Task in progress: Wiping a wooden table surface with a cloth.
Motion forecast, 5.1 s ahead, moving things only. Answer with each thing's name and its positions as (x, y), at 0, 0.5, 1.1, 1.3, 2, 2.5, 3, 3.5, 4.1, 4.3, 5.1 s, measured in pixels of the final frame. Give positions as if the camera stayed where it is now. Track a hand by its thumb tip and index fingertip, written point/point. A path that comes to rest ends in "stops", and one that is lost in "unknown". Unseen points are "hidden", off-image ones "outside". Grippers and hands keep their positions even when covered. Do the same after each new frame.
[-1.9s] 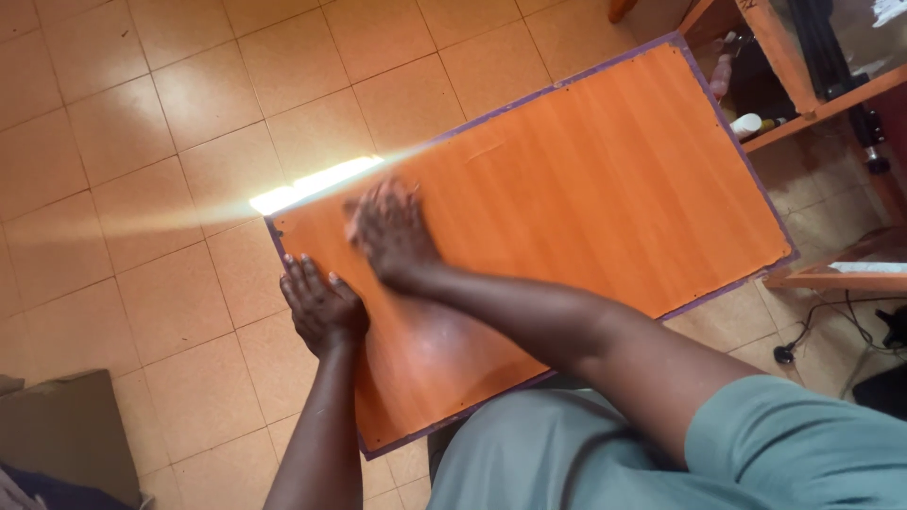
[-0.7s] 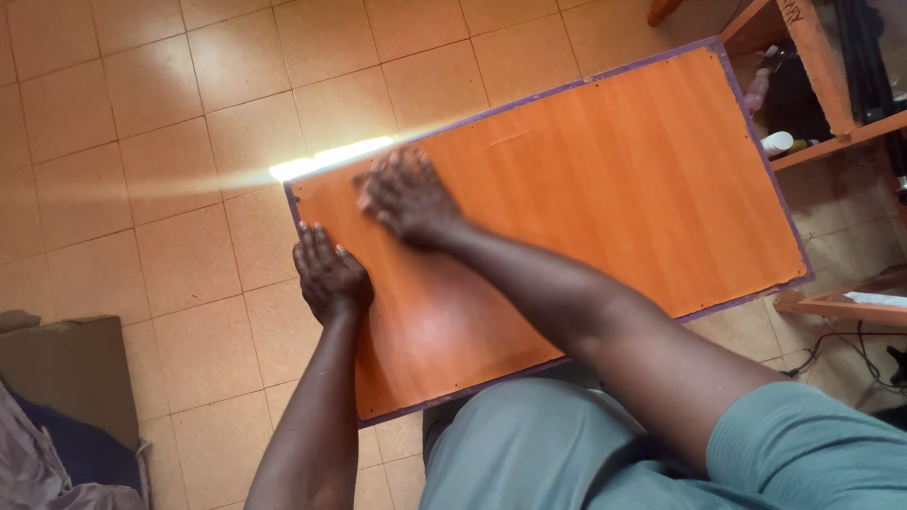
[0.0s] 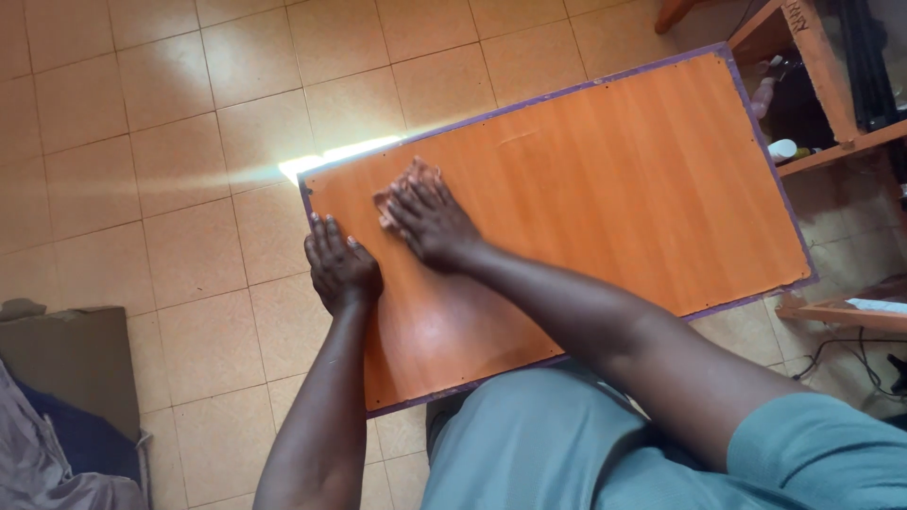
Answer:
peach cleaning cloth: (411, 197) (525, 150) (461, 149) (524, 121) (423, 188) (531, 142) (444, 257) (571, 173) (527, 210) (442, 276) (607, 223)
left hand: (352, 240)/(327, 218) (352, 240)/(327, 217) (353, 239)/(328, 217) (353, 238)/(327, 215) (352, 240)/(326, 217) (357, 242)/(329, 218) (354, 244)/(315, 225) (357, 315)/(351, 327) (365, 314)/(364, 323) (365, 305)/(364, 305) (345, 311)/(361, 317)
right hand: (399, 229)/(390, 194) (484, 167)/(499, 130) (435, 171)/(437, 134) (498, 145)/(507, 107) (409, 228)/(402, 192) (502, 167)/(512, 130) (440, 305)/(426, 268) (548, 208)/(547, 169) (500, 237)/(504, 198) (428, 317)/(417, 276) (574, 246)/(579, 205)

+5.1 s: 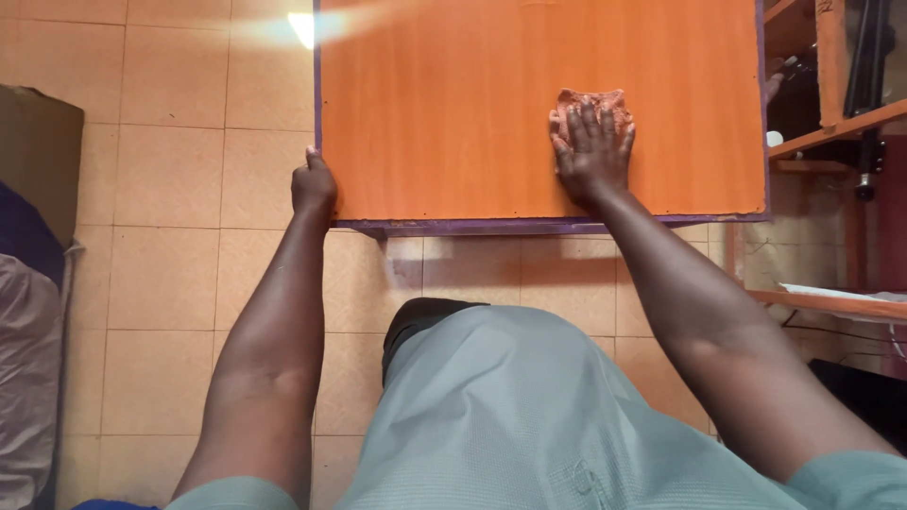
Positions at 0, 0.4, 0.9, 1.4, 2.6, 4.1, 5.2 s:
peach cleaning cloth: (591, 126) (483, 130) (382, 181) (618, 132) (628, 149) (730, 156) (674, 174)
left hand: (311, 146)/(326, 168) (313, 152)/(334, 173) (325, 154)/(325, 182) (491, 137)/(478, 102) (516, 132)/(524, 99) (529, 125)/(532, 96) (539, 140)/(530, 111)
right hand: (553, 140)/(571, 104) (457, 162)/(465, 118) (375, 221)/(360, 184) (580, 149)/(598, 113) (587, 164)/(615, 128) (690, 161)/(723, 131) (634, 182)/(671, 150)

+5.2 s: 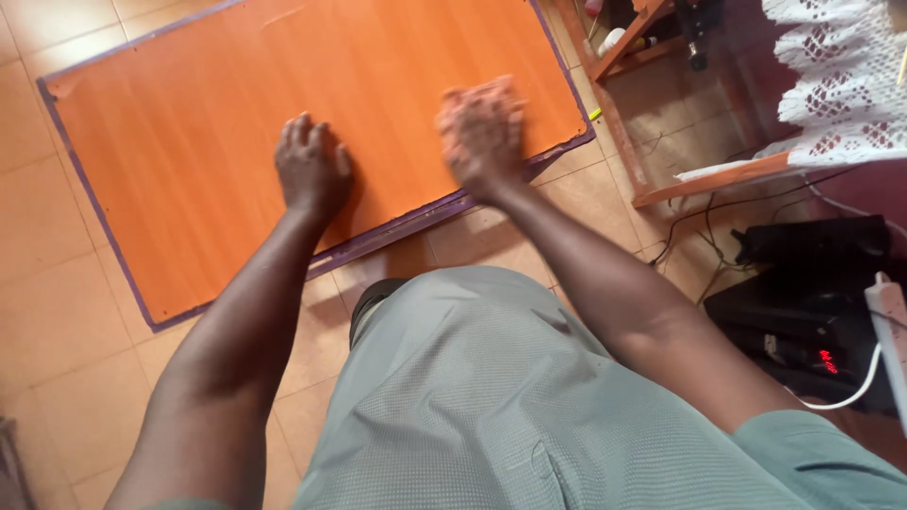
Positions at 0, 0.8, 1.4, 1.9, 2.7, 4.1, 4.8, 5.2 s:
peach cleaning cloth: (482, 119) (502, 92) (456, 113) (443, 100) (416, 118) (440, 133) (528, 95) (405, 132)
left hand: (340, 149)/(320, 126) (377, 125)/(351, 84) (378, 125)/(351, 84) (376, 125)/(350, 84) (374, 126)/(349, 86) (362, 122)/(357, 95) (364, 116)/(353, 97) (365, 114)/(351, 95)
right hand: (451, 144)/(468, 98) (472, 146)/(493, 106) (503, 116)/(519, 97) (431, 143)/(423, 109) (401, 165)/(387, 133) (441, 166)/(432, 134) (509, 116)/(515, 83) (401, 177)/(389, 145)

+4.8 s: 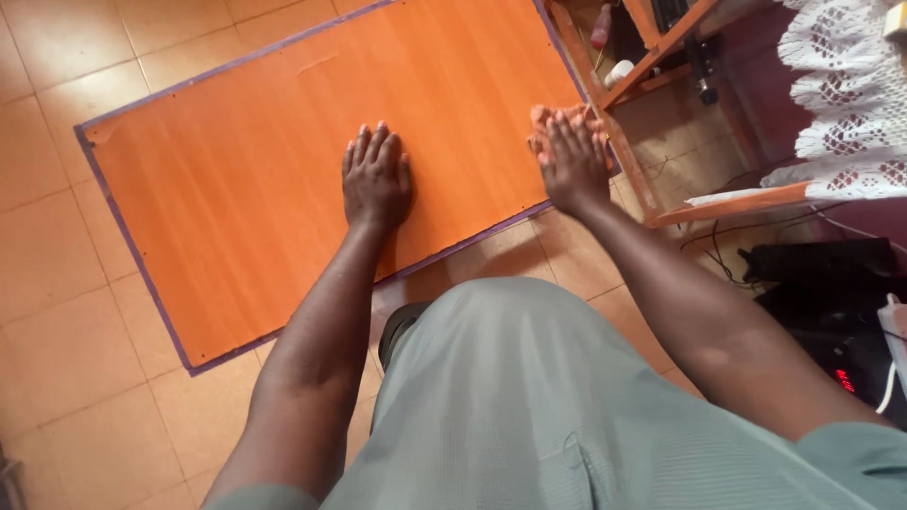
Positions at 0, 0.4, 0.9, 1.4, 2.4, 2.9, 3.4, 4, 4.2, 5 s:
peach cleaning cloth: (568, 140) (452, 178) (503, 91) (490, 175) (466, 187) (466, 187) (466, 187) (470, 178) (456, 167) (343, 121)
left hand: (402, 156)/(391, 136) (404, 154)/(388, 134) (407, 153)/(389, 135) (408, 154)/(390, 136) (383, 173)/(366, 148) (389, 164)/(371, 138) (402, 159)/(386, 138) (465, 210)/(459, 171) (449, 189)/(428, 151) (383, 124)/(355, 98)
right hand: (541, 154)/(547, 121) (437, 214)/(425, 182) (481, 117)/(486, 78) (474, 210)/(472, 168) (488, 182)/(493, 126) (494, 173)/(499, 117) (507, 110)/(524, 99) (502, 105)/(516, 94) (496, 115)/(510, 100) (495, 131)/(507, 114)

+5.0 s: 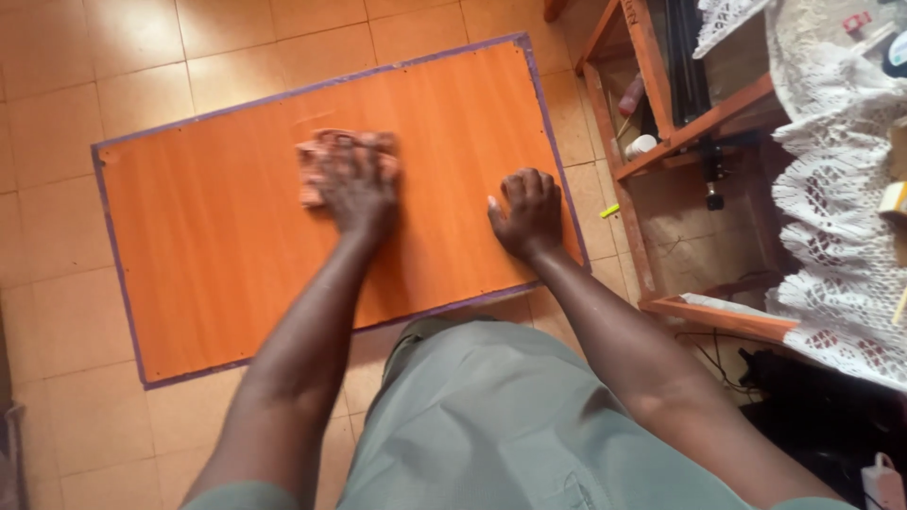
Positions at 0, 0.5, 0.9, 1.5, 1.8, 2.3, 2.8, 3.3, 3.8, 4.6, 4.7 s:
peach cleaning cloth: (347, 167) (317, 149) (362, 128) (409, 119) (354, 102) (424, 108) (473, 145) (488, 159) (482, 151) (468, 166) (487, 143)
left hand: (389, 170)/(367, 141) (365, 153)/(338, 121) (403, 147)/(389, 113) (437, 150)/(434, 113) (394, 106)/(376, 76) (438, 138)/(445, 103) (499, 175)/(503, 141) (413, 137)/(390, 96) (400, 148)/(364, 109) stops
right hand: (492, 202)/(506, 188) (490, 207)/(504, 193) (493, 207)/(506, 193) (492, 206)/(505, 193) (493, 206)/(506, 193) (494, 206)/(507, 193) (500, 205)/(511, 186) (500, 203)/(515, 188) (484, 167)/(501, 133) (449, 195)/(449, 159) (468, 175)/(472, 139)

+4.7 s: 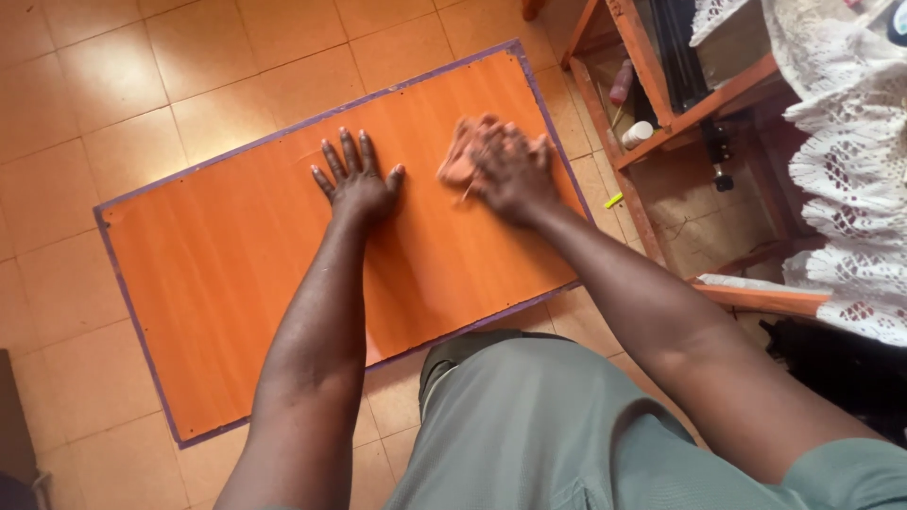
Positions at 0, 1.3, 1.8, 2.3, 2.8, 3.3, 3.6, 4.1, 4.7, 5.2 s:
peach cleaning cloth: (485, 154) (508, 148) (495, 171) (508, 140) (495, 116) (466, 148) (473, 76) (476, 162) (521, 156) (555, 251)
left hand: (402, 169)/(361, 134) (409, 167)/(365, 132) (444, 188)/(366, 139) (442, 203)/(360, 142) (439, 203)/(358, 140) (444, 203)/(361, 143) (442, 204)/(362, 143) (442, 209)/(361, 148) (446, 217)/(364, 154) (462, 216)/(380, 152)
right hand: (471, 189)/(469, 152) (491, 182)/(491, 141) (481, 206)/(484, 162) (495, 172)/(502, 134) (482, 144)/(487, 106) (452, 180)/(451, 139) (458, 99)/(463, 59) (458, 196)/(467, 151) (517, 186)/(523, 143) (555, 275)/(548, 250)

